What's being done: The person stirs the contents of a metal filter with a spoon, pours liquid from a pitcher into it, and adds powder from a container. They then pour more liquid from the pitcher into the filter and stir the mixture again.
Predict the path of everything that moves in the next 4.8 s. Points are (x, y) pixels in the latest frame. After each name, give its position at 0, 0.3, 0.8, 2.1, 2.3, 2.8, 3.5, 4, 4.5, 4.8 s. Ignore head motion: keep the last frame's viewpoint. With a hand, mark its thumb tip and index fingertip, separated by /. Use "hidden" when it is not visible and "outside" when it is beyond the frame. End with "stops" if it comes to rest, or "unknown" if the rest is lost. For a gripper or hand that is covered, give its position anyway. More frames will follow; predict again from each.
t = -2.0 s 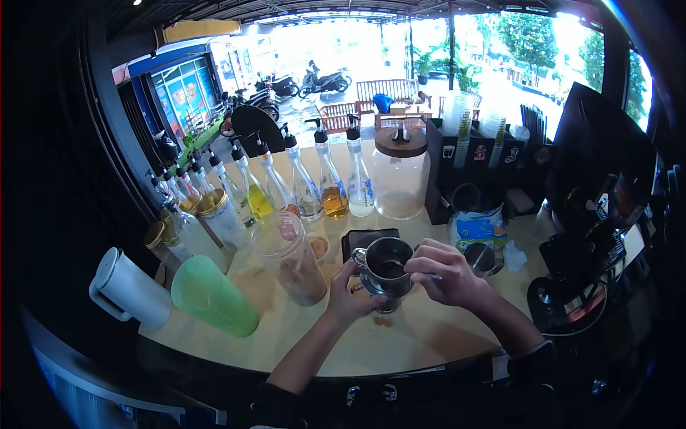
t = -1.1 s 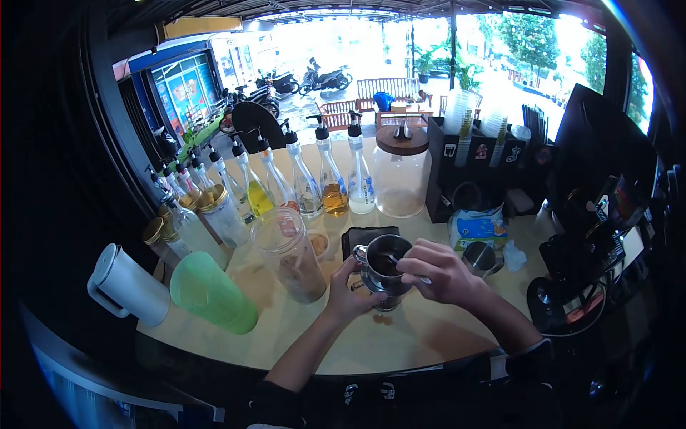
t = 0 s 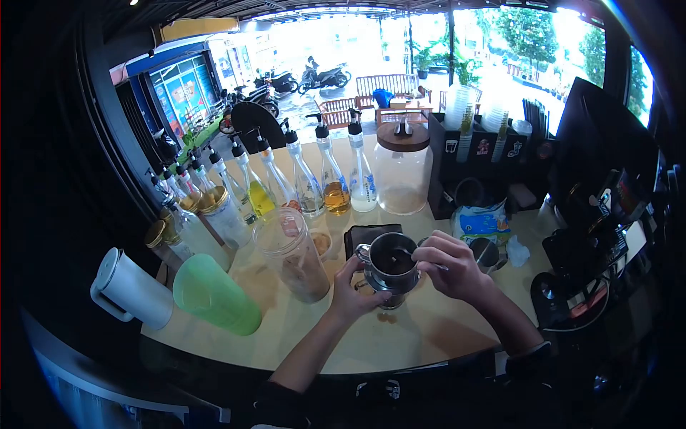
metal spoon: (422, 261) (420, 265) (419, 264) (411, 269) (419, 263) (423, 267) (417, 275) (425, 266) (422, 233) (421, 230)
left hand: (392, 292)/(373, 256) (392, 292)/(375, 256) (394, 293)/(376, 258) (393, 292)/(375, 255) (395, 292)/(370, 237) (407, 281)/(388, 231) (396, 281)/(396, 223) (385, 276)/(403, 222) (380, 276)/(405, 223) (378, 277)/(400, 224)
right hand: (411, 266)/(415, 257) (409, 274)/(414, 261) (408, 275)/(412, 264) (402, 275)/(407, 263) (411, 271)/(414, 259) (423, 277)/(420, 261) (421, 291)/(414, 271) (431, 269)/(423, 262) (428, 229)/(418, 232) (422, 229)/(412, 231)

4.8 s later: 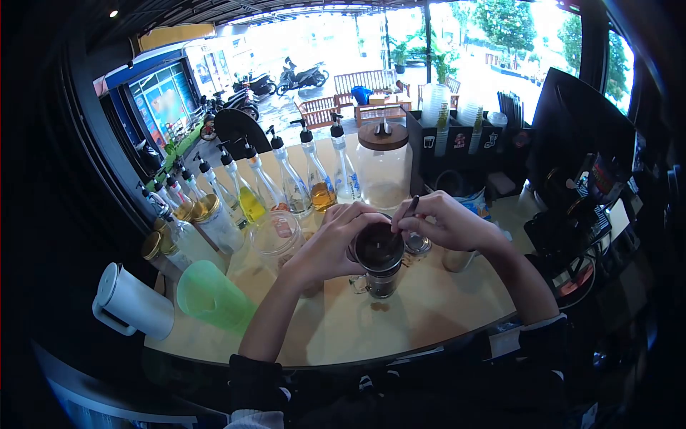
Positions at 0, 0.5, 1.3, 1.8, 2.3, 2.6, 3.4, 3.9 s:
metal coffee filter cup: (378, 248) (381, 247) (380, 240) (382, 245) (381, 245) (384, 245) (379, 238) (381, 234)
metal spoon: (403, 222) (391, 212) (383, 211) (382, 216) (399, 214) (402, 214) (398, 219) (402, 201)
left hand: (368, 267)/(384, 218) (372, 266)/(385, 217) (375, 262)/(370, 213) (372, 264)/(381, 215) (373, 266)/(385, 214) (377, 266)/(387, 214) (380, 259)/(375, 210) (377, 253)/(379, 204)
right hand: (404, 221)/(395, 224) (393, 207)/(390, 213) (377, 204)/(380, 209) (380, 208)/(385, 216) (400, 202)/(396, 215) (401, 203)/(399, 215) (393, 209)/(392, 210) (399, 194)/(396, 201)

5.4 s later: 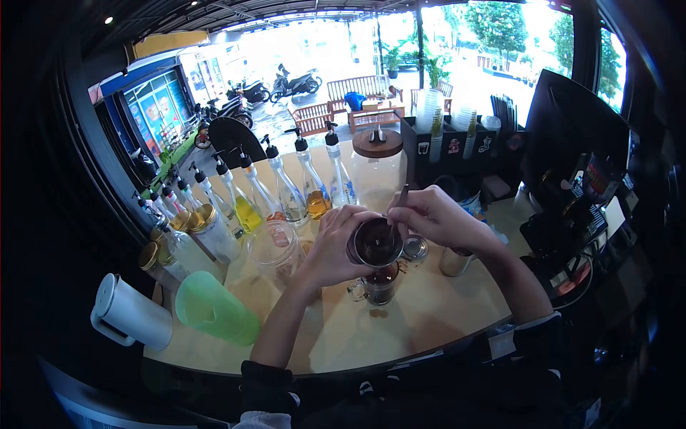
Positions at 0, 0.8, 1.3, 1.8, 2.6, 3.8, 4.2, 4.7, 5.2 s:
metal spoon: (398, 214) (406, 229) (401, 250) (376, 245) (356, 234) (347, 239) (349, 240) (351, 242) (339, 245)
small steel pitcher: (456, 260) (456, 260) (456, 260) (456, 260) (460, 252) (404, 218) stops
left hand: (378, 265)/(375, 213) (387, 274)/(372, 228) (389, 280)/(371, 229) (380, 250)/(383, 237) (360, 233)/(360, 224) (351, 236)/(345, 230) (353, 236)/(346, 231) (355, 238)/(348, 232) (342, 239)/(338, 236)
right hand: (395, 210)/(396, 219) (406, 223)/(409, 227) (391, 252)/(391, 245) (406, 251)/(406, 231) (481, 246)/(479, 252) (406, 197)/(427, 195) (403, 202)/(415, 199) stops

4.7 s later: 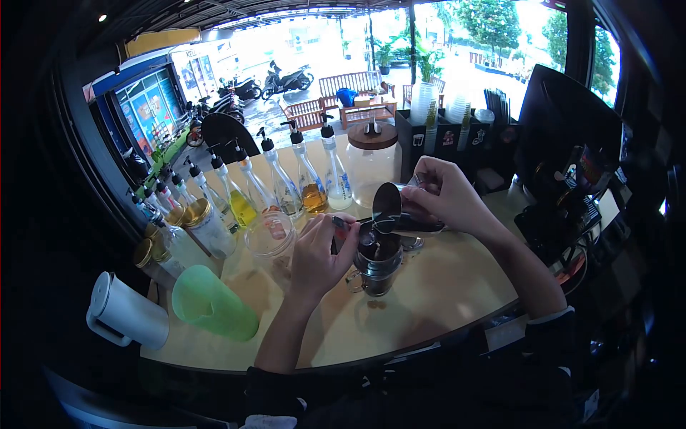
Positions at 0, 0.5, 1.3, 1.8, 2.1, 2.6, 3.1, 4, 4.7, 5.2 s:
small steel pitcher: (403, 208) (402, 208) (406, 202) (418, 205) (413, 208) (411, 207) (417, 206) (407, 202) (415, 203) (438, 211)
left hand: (355, 226)/(347, 220) (342, 227)/(338, 223) (342, 228)/(336, 225) (345, 228)/(339, 225) (345, 229)/(339, 225) (346, 231)/(339, 227) (347, 231)/(341, 227) (345, 233)/(337, 229) (346, 232)/(341, 229) (351, 230)/(348, 222)
right hand: (403, 189)/(417, 185) (402, 190)/(416, 187) (404, 185)/(420, 180) (420, 188)/(437, 186) (415, 188)/(436, 189) (412, 188)/(435, 187) (419, 187)/(441, 187) (410, 182)/(426, 182) (416, 185)/(435, 184) (447, 191)/(463, 196)

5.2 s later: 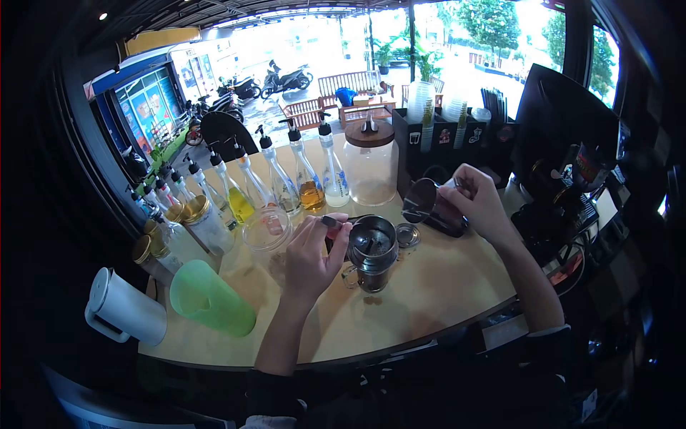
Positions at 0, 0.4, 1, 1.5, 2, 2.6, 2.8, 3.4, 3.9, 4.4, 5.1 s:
metal spoon: (341, 226) (352, 221) (350, 223) (386, 221) (392, 225) (403, 220) (398, 214) (397, 231) (405, 231) (400, 232) (399, 216)
small steel pitcher: (432, 206) (455, 232) (450, 245) (453, 250) stops
left hand: (346, 224)/(343, 216) (354, 223)/(350, 215) (359, 225)/(354, 217) (388, 231)/(387, 216) (382, 261)/(360, 218) (366, 259)/(369, 210) (367, 258)/(367, 207) unknown
right hand: (442, 187)/(457, 192) (468, 215)/(473, 220) (470, 233)/(472, 236) (408, 227)/(398, 210) (407, 227)/(400, 224) (419, 201)/(408, 207) (412, 196)/(402, 202) (409, 221)/(401, 221) (424, 208)/(414, 217) (417, 207)/(409, 216) (411, 200)/(401, 209)

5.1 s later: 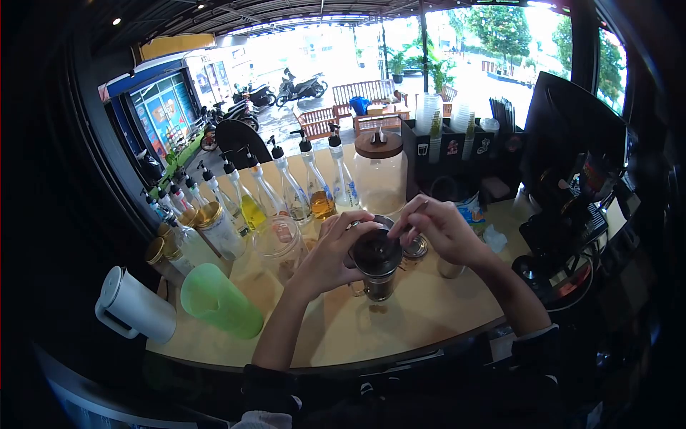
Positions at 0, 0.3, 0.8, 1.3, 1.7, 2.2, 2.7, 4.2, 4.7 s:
metal spoon: (400, 227) (392, 230) (399, 228) (406, 229) (439, 220) (437, 270) (421, 283) stops
small steel pitcher: (450, 265) (450, 265) (450, 265) (450, 265) (450, 265) (450, 265) (450, 265) (436, 202) (399, 188)
right hand: (411, 212)/(403, 221) (399, 218)/(393, 227) (406, 213)/(401, 222) (413, 216)/(408, 226) (477, 197)/(464, 199) (444, 273)/(439, 272) (431, 297)/(426, 291) (452, 183)/(459, 191) (409, 179)/(424, 178)

